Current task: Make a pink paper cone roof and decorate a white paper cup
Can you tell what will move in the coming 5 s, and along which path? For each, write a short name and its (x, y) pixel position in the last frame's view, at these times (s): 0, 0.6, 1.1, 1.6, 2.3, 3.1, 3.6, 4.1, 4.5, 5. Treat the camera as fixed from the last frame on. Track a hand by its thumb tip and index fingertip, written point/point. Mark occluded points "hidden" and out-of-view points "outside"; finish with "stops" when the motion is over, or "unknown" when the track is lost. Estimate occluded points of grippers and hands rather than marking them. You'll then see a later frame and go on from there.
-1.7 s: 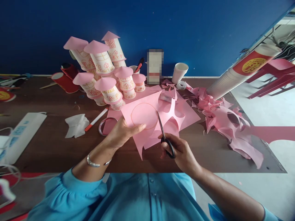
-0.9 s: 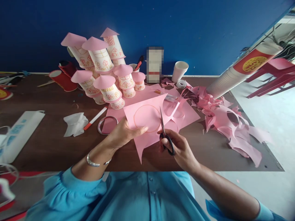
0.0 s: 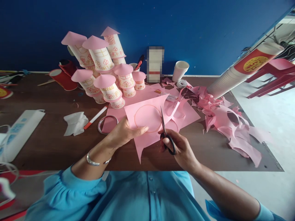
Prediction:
black-handled scissors: (165, 133) (165, 132) (165, 132) (165, 131) (165, 132) (165, 133) (167, 131) (159, 135) (160, 133) (161, 131)
pink paper with a drawn circle: (147, 118) (147, 118) (147, 117) (145, 116) (144, 116) (143, 115) (147, 107) (140, 111) (144, 113) (146, 116)
left hand: (153, 129)/(152, 111) (151, 128)/(151, 114) (150, 128)/(150, 112) (146, 125)/(148, 112) (144, 124)/(146, 115) (142, 123)/(145, 111) (132, 109)/(141, 115) (147, 120)/(147, 129) (152, 120)/(150, 129) (151, 134)/(152, 130)
right hand: (163, 137)/(159, 136) (163, 137)/(159, 137) (163, 136)/(158, 135) (163, 135)/(159, 137) (163, 136)/(159, 138) (163, 138)/(160, 139) (166, 135)/(159, 134) (153, 142)/(154, 139) (154, 137)/(153, 134) (157, 134)/(154, 131)

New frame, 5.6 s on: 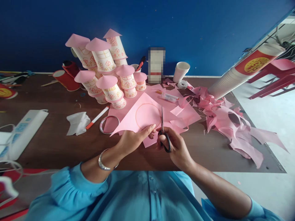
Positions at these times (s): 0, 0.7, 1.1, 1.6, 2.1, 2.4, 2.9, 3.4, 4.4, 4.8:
left hand: (149, 130)/(152, 129) (154, 125)/(153, 133) (153, 125)/(151, 134) (152, 123)/(150, 132) (150, 122)/(149, 131) (149, 122)/(147, 130) (147, 121)/(145, 129) (145, 120)/(142, 130) (149, 120)/(142, 133) (148, 120)/(141, 133)

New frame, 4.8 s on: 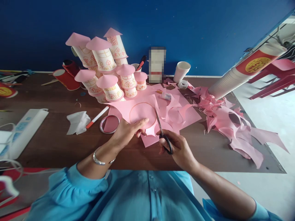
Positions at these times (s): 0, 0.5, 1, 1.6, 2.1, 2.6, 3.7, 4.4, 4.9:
left hand: (149, 119)/(141, 133) (147, 118)/(140, 129) (146, 119)/(139, 129) (146, 121)/(139, 128) (145, 119)/(139, 129) (145, 116)/(140, 124) unknown
right hand: (157, 137)/(156, 136) (159, 138)/(157, 137) (159, 138)/(157, 138) (159, 138)/(157, 138) (160, 139)/(160, 143) (159, 140)/(156, 141) stops

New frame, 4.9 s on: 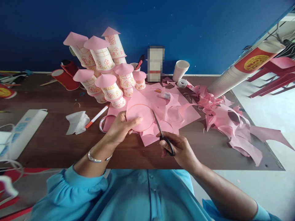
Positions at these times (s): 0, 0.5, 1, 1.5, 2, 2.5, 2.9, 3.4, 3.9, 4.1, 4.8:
left hand: (143, 119)/(135, 125) (142, 117)/(134, 122) (144, 116)/(140, 120) (144, 116)/(140, 120) (142, 117)/(141, 115) (141, 115)/(139, 116) (143, 118)/(142, 118) (142, 116)/(142, 113) (142, 117)/(141, 115) (144, 119)/(141, 120) (141, 116)/(142, 113)

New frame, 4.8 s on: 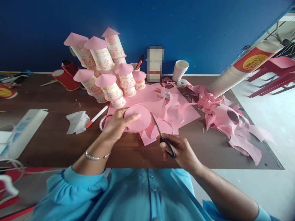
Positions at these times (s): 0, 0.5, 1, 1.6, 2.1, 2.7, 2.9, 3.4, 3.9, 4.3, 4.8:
left hand: (141, 115)/(142, 113) (142, 117)/(139, 121) (141, 115)/(142, 114) (141, 117)/(142, 116) (140, 115)/(141, 113) (140, 117)/(140, 113) (140, 114)/(141, 112) (141, 118)/(140, 116) stops

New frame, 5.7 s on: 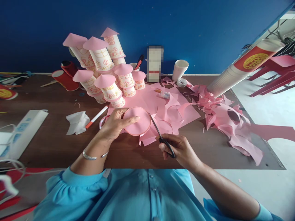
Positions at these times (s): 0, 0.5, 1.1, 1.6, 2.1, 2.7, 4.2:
black-handled scissors: (161, 138) (162, 138) (178, 124) (156, 141) (226, 102) (257, 100) (161, 103)
pink paper with a drawn circle: (137, 121) (137, 122) (134, 114) (129, 108) (125, 105) (130, 107) (145, 111)
pink paper scrap with round cutouts: (173, 112) (173, 112) (173, 112) (173, 112) (180, 115) (212, 111) (212, 111)
left hand: (141, 118)/(139, 119) (142, 119)/(140, 118) (137, 110)/(134, 113) (131, 104)/(131, 105) (129, 103)/(127, 106) (132, 105)/(129, 107) (146, 107)/(146, 109)
right hand: (156, 145)/(157, 145) (157, 145)/(159, 147) (173, 129)/(172, 127) (159, 145)/(155, 134) (219, 109)/(218, 102) (246, 112)/(254, 95) (156, 109)/(157, 105)

